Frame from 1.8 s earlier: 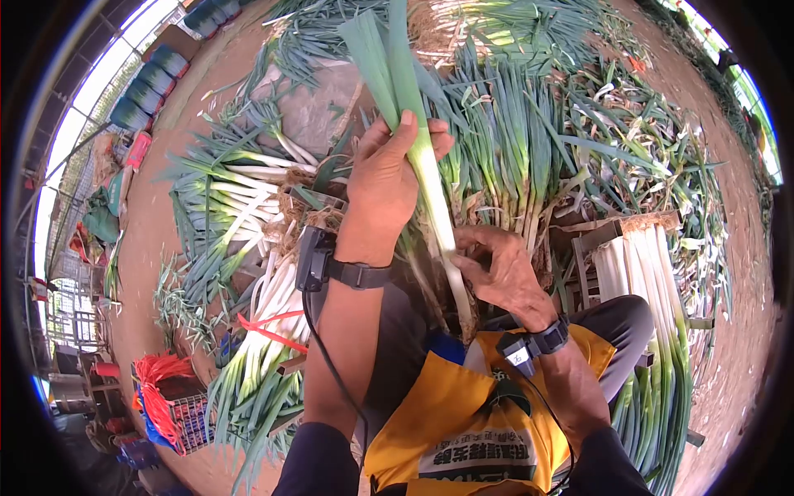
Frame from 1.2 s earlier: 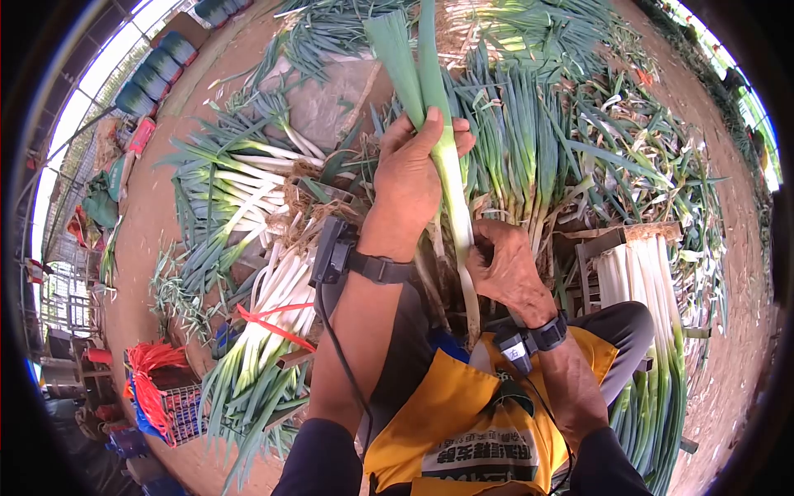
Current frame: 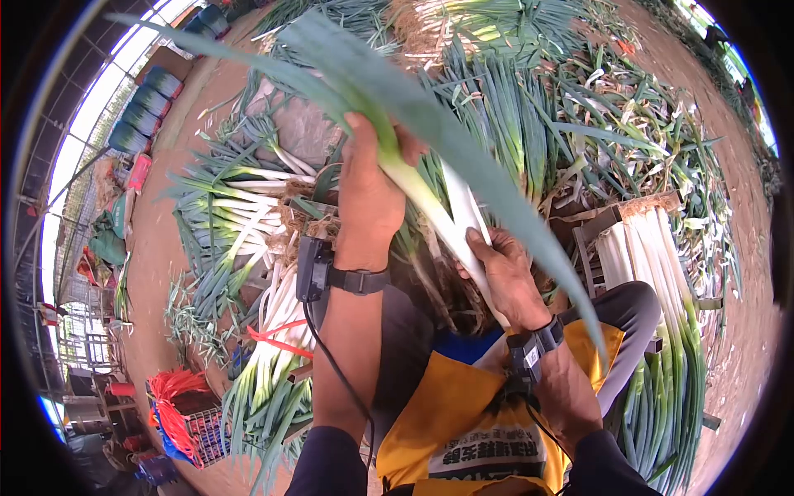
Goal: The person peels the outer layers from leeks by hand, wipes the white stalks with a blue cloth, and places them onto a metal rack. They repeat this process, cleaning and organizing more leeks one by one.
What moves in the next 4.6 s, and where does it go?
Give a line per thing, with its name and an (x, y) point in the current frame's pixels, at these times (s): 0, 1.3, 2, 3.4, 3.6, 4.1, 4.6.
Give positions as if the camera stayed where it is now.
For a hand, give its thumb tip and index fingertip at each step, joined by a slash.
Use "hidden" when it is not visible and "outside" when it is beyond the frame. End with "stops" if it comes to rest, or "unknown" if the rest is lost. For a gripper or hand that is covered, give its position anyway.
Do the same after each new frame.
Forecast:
long white-stalked leek: (407, 180) (356, 183) (368, 188) (320, 193) (329, 193) (351, 191) (350, 196)
pale strip of leek skin: (462, 205) (475, 270) hidden (627, 153) (615, 121) hidden hidden
left hand: (334, 118)/(405, 109) (265, 135)/(321, 136) (269, 142)/(315, 140) (228, 151)/(252, 155) (238, 148)/(264, 159) (247, 152)/(277, 157) (250, 152)/(281, 161)
right hand: (470, 232)/(460, 234) (457, 271)/(466, 250) (470, 265)/(471, 258) (635, 174)/(647, 149) (567, 237)/(577, 198) (527, 260)/(534, 237) (534, 257)/(541, 235)

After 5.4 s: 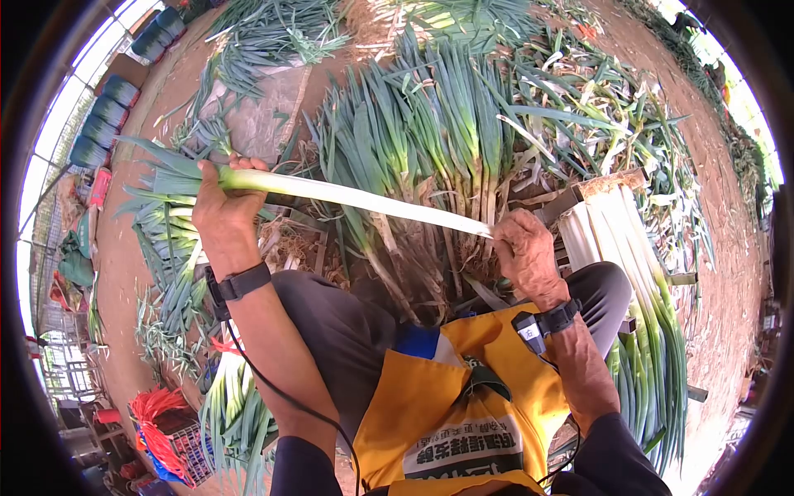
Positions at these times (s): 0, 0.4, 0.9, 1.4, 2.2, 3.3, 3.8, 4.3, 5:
long white-stalked leek: (292, 186) (292, 184) (306, 165) (300, 200) (303, 201) (302, 206) (295, 205) (279, 200) (248, 191)
left hand: (203, 163)/(224, 160) (215, 168)/(229, 162) (200, 135)/(231, 123) (182, 173)/(215, 168) (170, 178)/(203, 176) (157, 173)/(191, 143) (156, 177)/(189, 144) (150, 182)/(189, 132) (132, 194)/(184, 133)
right hand: (499, 241)/(501, 235) (506, 250)/(506, 242) (516, 260)/(519, 252) (486, 290)/(485, 277) (569, 272)/(568, 255) (513, 293)/(507, 283) (515, 299)/(513, 292) (550, 277)/(544, 269) (429, 342)/(416, 332)

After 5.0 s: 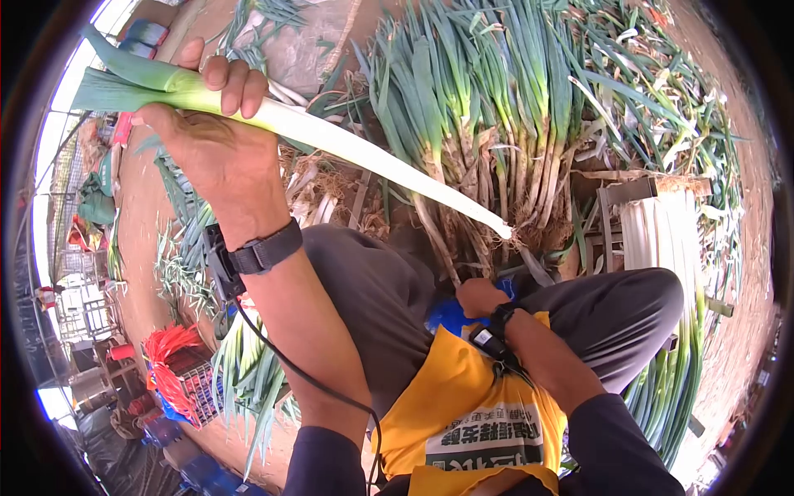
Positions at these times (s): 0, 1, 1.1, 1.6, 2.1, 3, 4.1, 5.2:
long white-stalked leek: (285, 122) (269, 126) (282, 123) (294, 140) (264, 146) (644, 152) (707, 317) (709, 322)
blue cloth: (462, 312) (535, 242) (528, 226) (475, 266) (508, 285) (525, 285) stops
left hand: (118, 136)/(194, 45) (118, 135)/(197, 43) (122, 124)/(210, 34) (123, 145)/(188, 69) (98, 179)/(149, 99) (445, 15)/(547, 52) (617, 182)/(606, 202) (682, 259)/(694, 235)
right hand: (468, 308)/(455, 295) (598, 223)/(583, 205) (577, 202)/(569, 185) (451, 263)/(460, 244) (489, 326)/(492, 323) (659, 137)/(640, 112) (702, 328)/(710, 326) (704, 348)/(711, 337)

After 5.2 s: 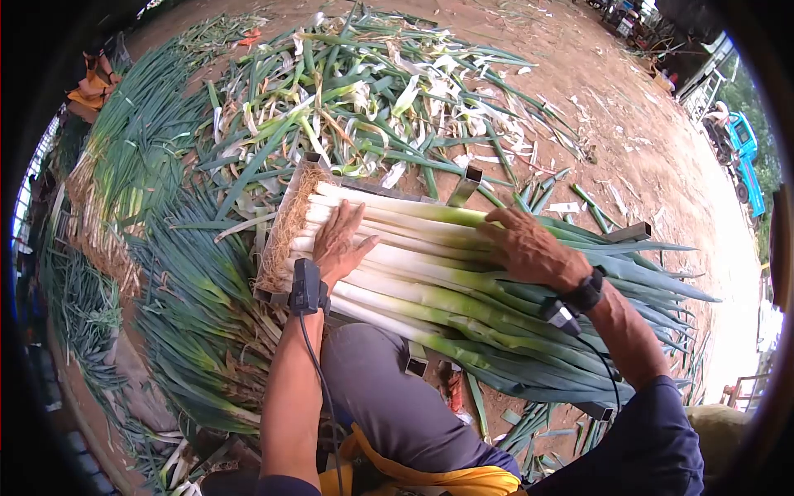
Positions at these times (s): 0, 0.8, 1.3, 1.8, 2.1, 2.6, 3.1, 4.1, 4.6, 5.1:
long white-stalked leek: (471, 218) (430, 225) hidden hidden hidden hidden hidden hidden hidden hidden
thick leafy leek: hidden hidden hidden (240, 414) (236, 411) (146, 416) (169, 473) (166, 476) (166, 471) (173, 481)
broad green leek leaf: hidden hidden hidden hidden hidden hidden hidden (91, 443) (160, 422) (192, 457)
left hand: (374, 241)/(360, 204) (381, 253)/(354, 215) (149, 421)/(164, 407) (126, 479)/(136, 461) (127, 486)/(136, 469) (132, 472)/(142, 459) (138, 479)/(131, 464) (137, 472)/(133, 462) (137, 481)/(131, 470) (135, 492)/(130, 482)
right hand: (497, 251)/(488, 229) (530, 250)/(518, 236) (299, 368)/(285, 356) (263, 426)/(260, 410) (254, 430)/(250, 409) (192, 452)/(177, 439) (178, 486)/(162, 469) (159, 487)/(165, 489) (241, 479)/(248, 477) (245, 468)/(243, 463)

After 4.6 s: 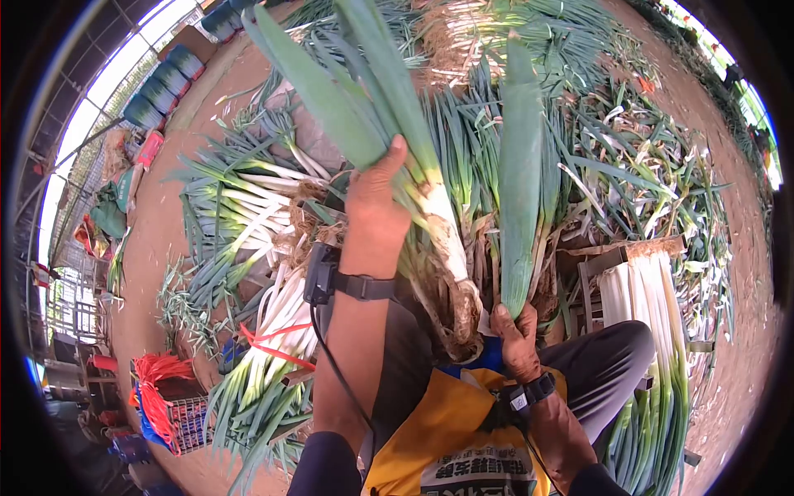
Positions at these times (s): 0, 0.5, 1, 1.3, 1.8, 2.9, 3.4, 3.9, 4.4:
thick leafy leek: (428, 192) (402, 201) (301, 160) (319, 163) (419, 185) (470, 212) (476, 219) (462, 207) (443, 215)
broad green leek leaf: (520, 186) (435, 221) (454, 345) (564, 210) hidden hidden hidden hidden hidden
leek outer layer with two leaves: hidden hidden hidden hidden hidden hidden (517, 116) (554, 174) (512, 234)
left hand: (401, 141)/(394, 128) (359, 133)/(357, 123) (264, 135)/(276, 123) (278, 139)/(288, 129) (364, 130)/(409, 122) (445, 145)/(459, 138) (462, 153)/(468, 142) (425, 140)/(444, 140) (385, 135)/(418, 133)
right hand: (499, 304)/(496, 309) (479, 297)/(479, 291) (490, 359)/(493, 359) (613, 232)/(620, 234) (496, 273)/(479, 243) (493, 222)/(484, 210) (497, 207)/(489, 184) (539, 198)/(528, 198) (487, 295)/(494, 274)

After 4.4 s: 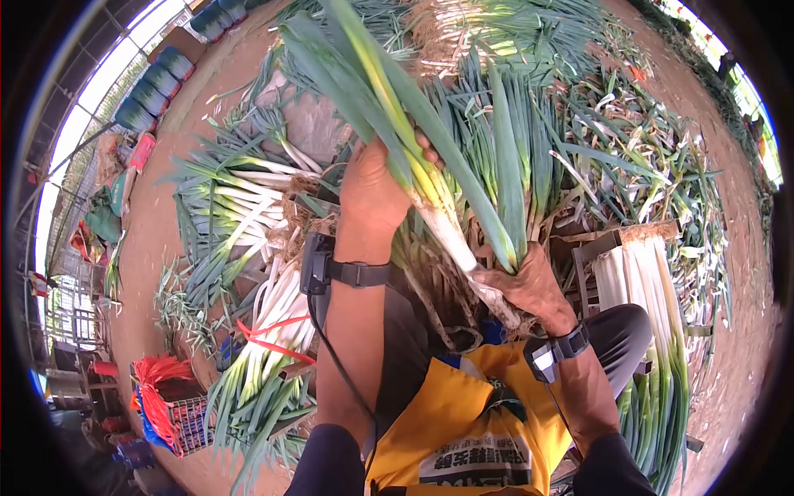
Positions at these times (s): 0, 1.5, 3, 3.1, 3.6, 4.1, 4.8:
thick leafy leek: (432, 198) (342, 168) (428, 193) (440, 184) (390, 173) (380, 173) (342, 165)
leek outer layer with two leaves: (502, 217) (473, 295) hidden hidden hidden hidden hidden
thin white leek skin: hidden hidden (465, 238) (486, 220) (488, 298) (490, 293) (602, 137)
left hand: (371, 120)/(403, 118) (279, 115)/(308, 113) (397, 115)/(407, 128) (412, 113)/(422, 127) (367, 113)/(365, 125) (347, 108)/(341, 122) (305, 106)/(306, 127)
right hand: (479, 278)/(486, 257) (498, 314)/(506, 308) (466, 240)/(473, 236) (486, 223)/(495, 220) (505, 291)/(506, 293) (482, 313)/(485, 310) (587, 188)/(611, 160)

